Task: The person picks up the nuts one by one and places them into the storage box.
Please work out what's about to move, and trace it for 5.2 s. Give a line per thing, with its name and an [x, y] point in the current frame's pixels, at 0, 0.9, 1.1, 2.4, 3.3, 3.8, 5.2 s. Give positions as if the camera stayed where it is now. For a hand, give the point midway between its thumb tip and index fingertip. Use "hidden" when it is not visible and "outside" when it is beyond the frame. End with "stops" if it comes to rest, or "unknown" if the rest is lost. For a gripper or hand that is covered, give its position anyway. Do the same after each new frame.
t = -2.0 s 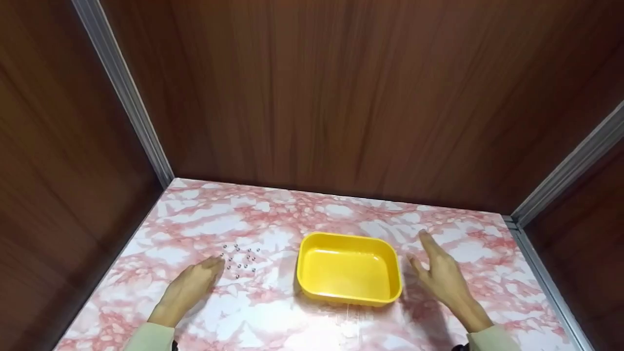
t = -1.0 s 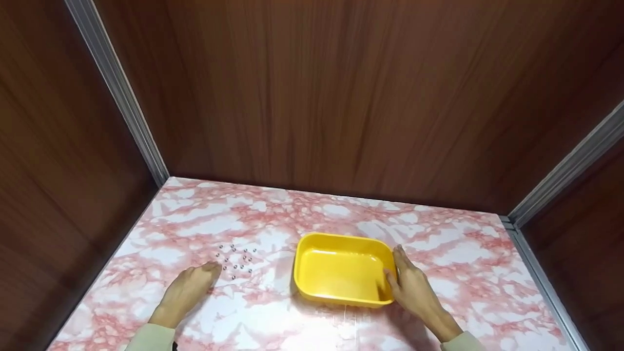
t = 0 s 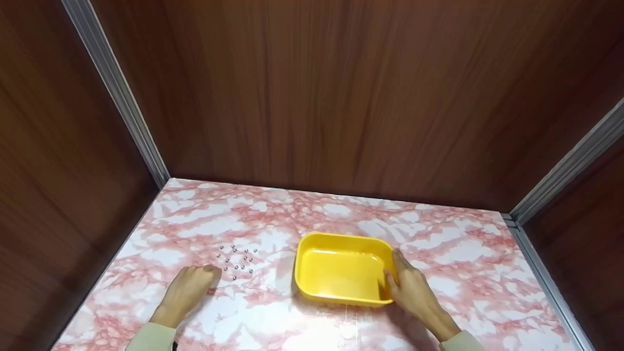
small silver metal nut: hidden hidden hidden hidden hidden [212, 271] [260, 261]
left hand: [218, 275] [202, 272] [197, 274] [198, 280] [198, 280] [218, 272] [267, 258]

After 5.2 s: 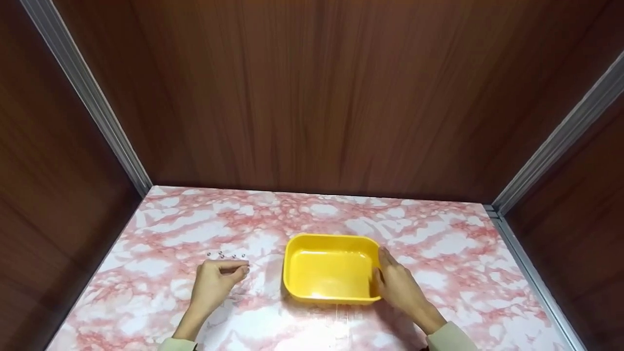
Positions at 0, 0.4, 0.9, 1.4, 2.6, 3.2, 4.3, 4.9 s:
small silver metal nut: [248, 266] [268, 263] [289, 258] [309, 254] [333, 251] [349, 256] stops
left hand: [255, 263] [273, 259] [293, 253] [313, 249] [338, 245] [337, 247] [302, 233] [257, 260]

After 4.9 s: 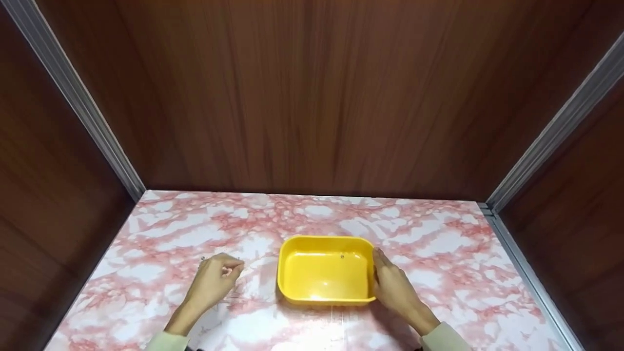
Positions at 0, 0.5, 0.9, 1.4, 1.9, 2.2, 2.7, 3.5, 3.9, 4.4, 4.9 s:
small silver metal nut: hidden hidden hidden hidden hidden hidden hidden hidden hidden [244, 276] [261, 270]
left hand: [251, 263] [231, 280] [225, 291] [223, 294] [220, 294] [223, 286] [222, 293] [222, 293] [226, 289] [248, 277] [265, 266]

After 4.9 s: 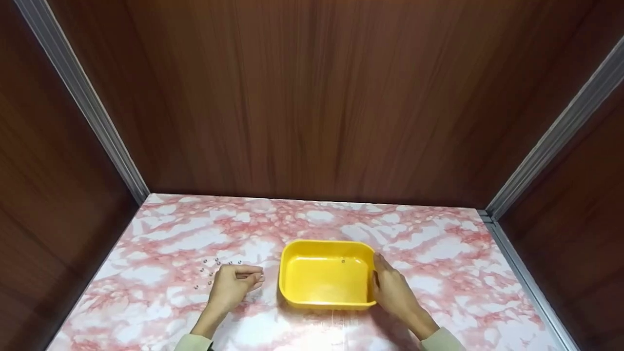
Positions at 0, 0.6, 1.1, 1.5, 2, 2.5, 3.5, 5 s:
small silver metal nut: [263, 273] [289, 261] [306, 254] [316, 253] [326, 259] stops
left hand: [267, 270] [292, 258] [308, 248] [319, 248] [331, 253] [332, 253] [324, 240] [245, 277]

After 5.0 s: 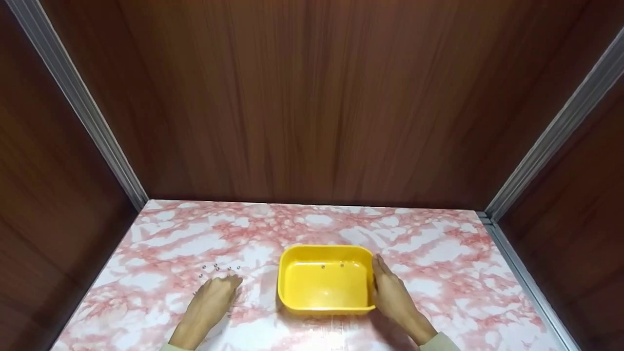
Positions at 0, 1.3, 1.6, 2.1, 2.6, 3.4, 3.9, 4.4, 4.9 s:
small silver metal nut: hidden hidden hidden hidden hidden [268, 283] [284, 273] [302, 263] [315, 260]
left hand: [244, 282] [242, 298] [242, 298] [244, 298] [246, 298] [273, 278] [288, 268] [306, 260] [320, 254]

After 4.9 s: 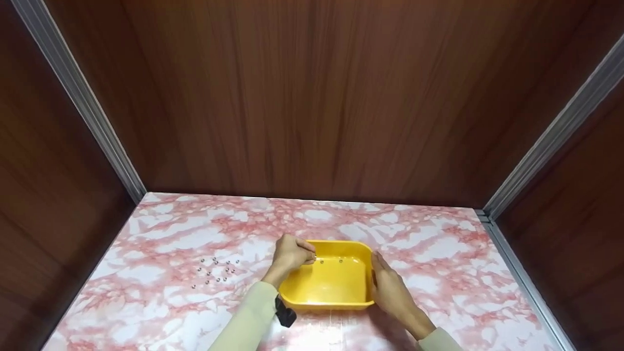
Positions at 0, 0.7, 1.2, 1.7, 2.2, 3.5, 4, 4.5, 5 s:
left hand: [319, 250] [321, 252] [318, 243] [307, 232] [267, 236] [227, 283] stops

